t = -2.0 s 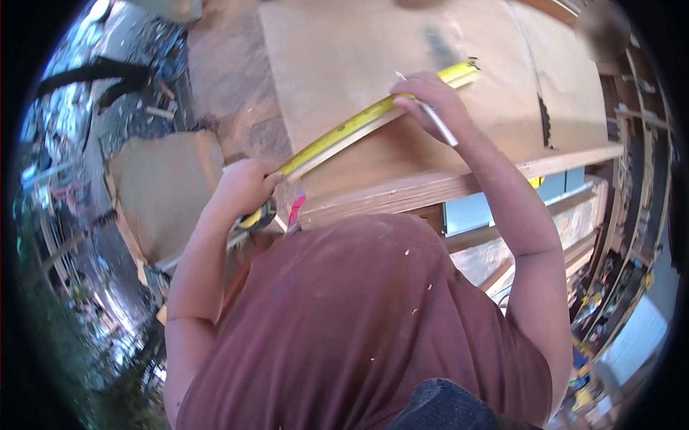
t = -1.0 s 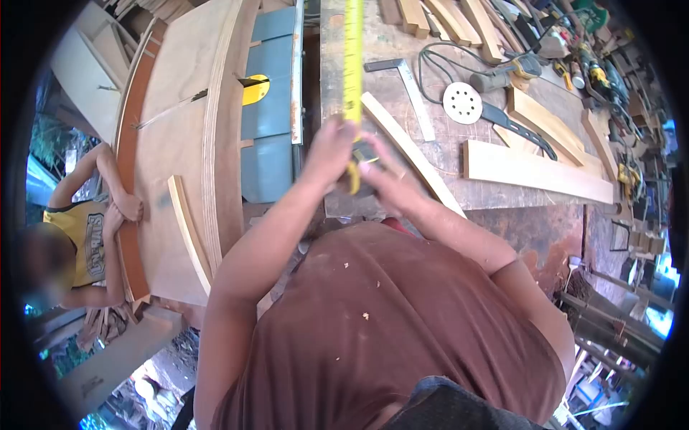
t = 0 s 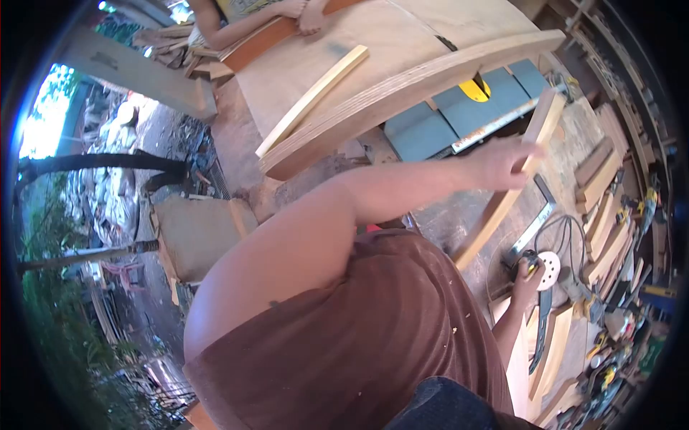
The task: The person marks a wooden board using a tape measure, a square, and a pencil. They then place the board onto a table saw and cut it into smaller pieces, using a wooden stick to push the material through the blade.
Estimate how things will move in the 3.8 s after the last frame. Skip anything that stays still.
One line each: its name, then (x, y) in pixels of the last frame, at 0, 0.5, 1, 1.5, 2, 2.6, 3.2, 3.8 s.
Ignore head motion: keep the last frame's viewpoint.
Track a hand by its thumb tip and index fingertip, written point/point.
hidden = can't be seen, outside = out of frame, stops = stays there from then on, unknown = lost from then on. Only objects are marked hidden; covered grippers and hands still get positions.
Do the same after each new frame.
yellow and black tape measure: (530, 263) hidden hidden hidden hidden hidden (515, 258) (515, 258)
white pencil: (491, 202) (492, 193) (370, 57) (371, 51) (365, 53) (370, 53) stops
yellowish wooden board: (310, 100) (310, 100) (310, 100) (321, 93) (324, 92) (313, 104) (318, 99) (316, 91)
pale wooden board: (514, 181) (274, 46) (311, 85) (319, 93) (319, 92) (311, 104) (315, 101) (311, 91)
left hand: (523, 175)/(542, 149) (271, 53)/(280, 22) (309, 83)/(304, 67) (283, 141)/(276, 111) (305, 114)/(292, 97) (279, 152)/(266, 125) (276, 153)/(266, 128) (259, 139)/(256, 112)
right hand: (525, 257)/(538, 256) (484, 169)/(506, 152) (357, 52)/(365, 38) (355, 52)/(364, 51) (352, 52)/(360, 50) (353, 55)/(360, 53) (351, 54)/(360, 53) (367, 61)/(356, 48)

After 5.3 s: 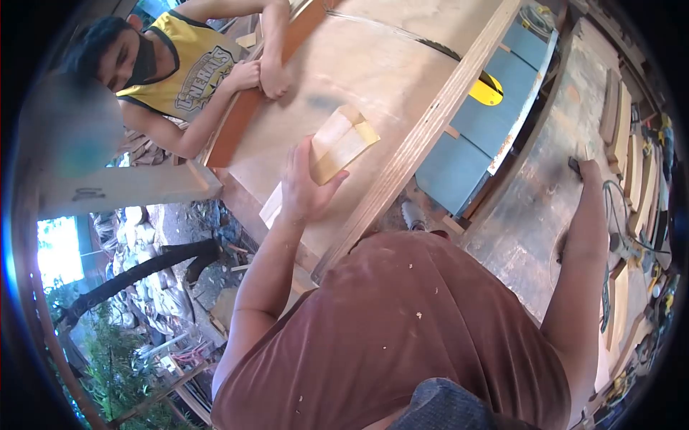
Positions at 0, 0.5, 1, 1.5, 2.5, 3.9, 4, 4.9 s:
white pencil: hidden hidden (523, 292) (504, 220) (455, 130) (453, 149) (454, 150) (459, 138)
metal try square with black handle: (576, 167) (609, 137) (515, 250) (479, 238) (443, 128) (422, 117) (420, 117) (435, 118)
yellowish wooden board: (339, 159) (368, 181) (427, 232) (397, 215) (405, 170) (414, 168) (414, 166) (406, 174)
pale wooden board: (318, 150) (350, 166) (373, 223) (344, 228) (399, 155) (402, 157) (402, 156) (404, 143)
left hand: (344, 170)/(313, 132) (372, 191)/(348, 143) (432, 242)/(444, 202) (404, 222)/(392, 182) (414, 180)/(390, 149) (427, 160)/(396, 140) (424, 160)/(395, 140) (413, 172)/(407, 147)
right hand: (577, 152)/(583, 159) (611, 135)/(615, 118) (513, 267)/(509, 258) (478, 210)/(482, 201) (442, 136)/(448, 132) (442, 146)/(446, 139) (441, 146)/(446, 139) (446, 139)/(450, 132)

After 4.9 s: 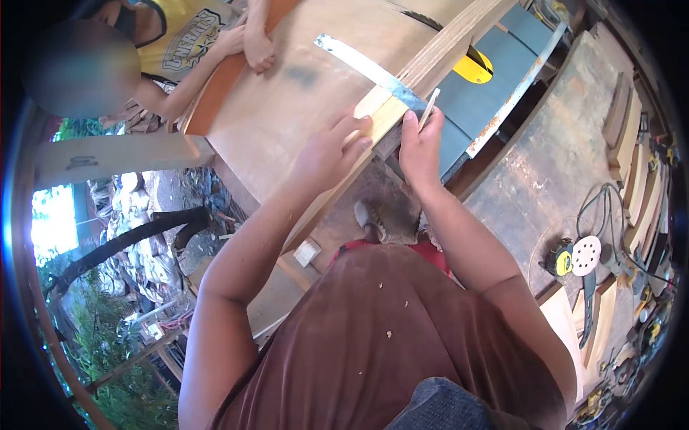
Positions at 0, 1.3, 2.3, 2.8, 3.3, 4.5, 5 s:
white pencil: (427, 111) hidden (358, 109) (358, 111) (266, 167) (289, 190) (289, 189)
metal try square with black handle: (385, 82) (510, 233) stops
yellowish wooden board: (361, 145) (339, 181) (332, 186) (307, 203) (300, 213) (294, 222) (295, 221)
pale wooden board: (361, 112) (360, 113) (318, 174) (296, 192) (289, 202) (282, 211) (282, 210)
left hand: (369, 144)/(364, 116) (367, 149)/(363, 119) (350, 172)/(335, 131) (287, 239)/(263, 219) stops
right hand: (410, 110)/(419, 103) (556, 225)/(568, 222) (393, 129)/(347, 106) (391, 124)/(349, 103) (247, 179)/(259, 185) (274, 213)/(288, 207) (272, 212)/(287, 207)

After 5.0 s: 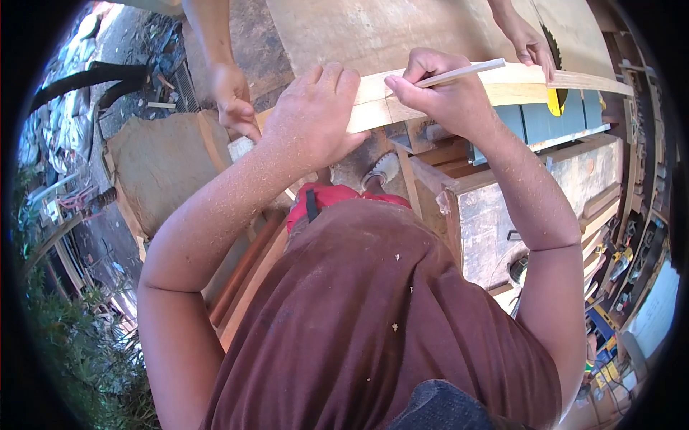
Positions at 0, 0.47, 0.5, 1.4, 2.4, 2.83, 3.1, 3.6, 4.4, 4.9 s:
white pencil: (450, 76) (449, 75) (451, 72) hidden (439, 146) (467, 146) (460, 155) (436, 143) (420, 173) (411, 177)
metal try square with black handle: (514, 235) (514, 235) (514, 235) (530, 208) (396, 117) (417, 104) (419, 110) (397, 104) (385, 89) (374, 82)
yellowish wooden board: (393, 110) (395, 110) (396, 109) (440, 105) (438, 106) (430, 109) (435, 108) (429, 107) (420, 113) (405, 111)
pale wooden board: (382, 86) (383, 86) (382, 84) (435, 82) (438, 85) (429, 89) (435, 86) (429, 86) (419, 91) (404, 89)
left hand: (360, 126)/(352, 79) (358, 124)/(351, 82) (359, 124)/(351, 82) (366, 126)/(356, 82) (369, 123)/(359, 75) (372, 127)/(355, 82) (378, 128)/(356, 85) (370, 122)/(356, 82) (344, 153)/(362, 86) (340, 159)/(369, 88)
right hand: (389, 81)/(415, 89) (392, 78)/(415, 86) (393, 77)/(415, 85) (524, 228)/(529, 231) (388, 126)/(387, 132) (419, 117)/(419, 126) (411, 126)/(414, 134) (385, 123)/(389, 127) (386, 132)/(370, 148) (380, 132)/(364, 150)

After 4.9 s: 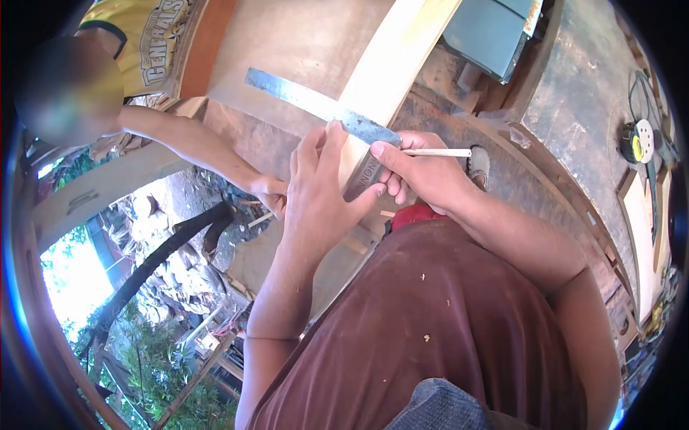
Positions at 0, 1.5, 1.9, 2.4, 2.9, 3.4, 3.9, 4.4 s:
white pencil: (435, 153) outside outside outside outside outside stops
metal try square with black handle: (336, 112) (325, 110) stops
yellowish wooden board: (379, 107) (405, 61) (401, 56) (393, 66) stops
pale wooden board: (360, 95) (384, 49) (384, 45) (375, 55) stops
right hand: (373, 143)/(381, 164) outside outside outside outside stops

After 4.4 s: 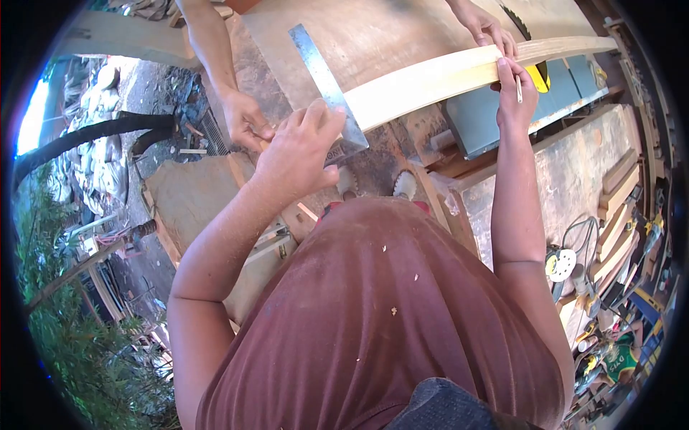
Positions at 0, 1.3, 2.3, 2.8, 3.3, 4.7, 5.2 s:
white pencil: (519, 88) (492, 150) (395, 156) (389, 136) (388, 122) hidden (523, 207)
metal try square with black handle: (333, 95) (332, 95) (331, 94) (332, 94) (330, 93) (555, 212) (555, 199)
yellowish wooden board: (401, 100) (398, 104) (398, 100) (404, 97) (410, 93) (386, 165) (386, 165)
pale wooden board: (395, 85) (390, 86) (380, 85) (379, 80) (380, 75) (396, 220) (396, 220)
left hand: (325, 164)/(339, 109) (325, 161)/(345, 111) (325, 160)/(344, 113) (325, 160)/(344, 113) (324, 160)/(344, 113) (366, 164)/(373, 136) (350, 232)/(344, 215)
right hand: (503, 56)/(500, 58) (445, 92)/(433, 77) (365, 131)/(372, 125) (359, 117)/(366, 113) (355, 107)/(363, 103) (549, 227)/(546, 226) (531, 202)/(540, 185)

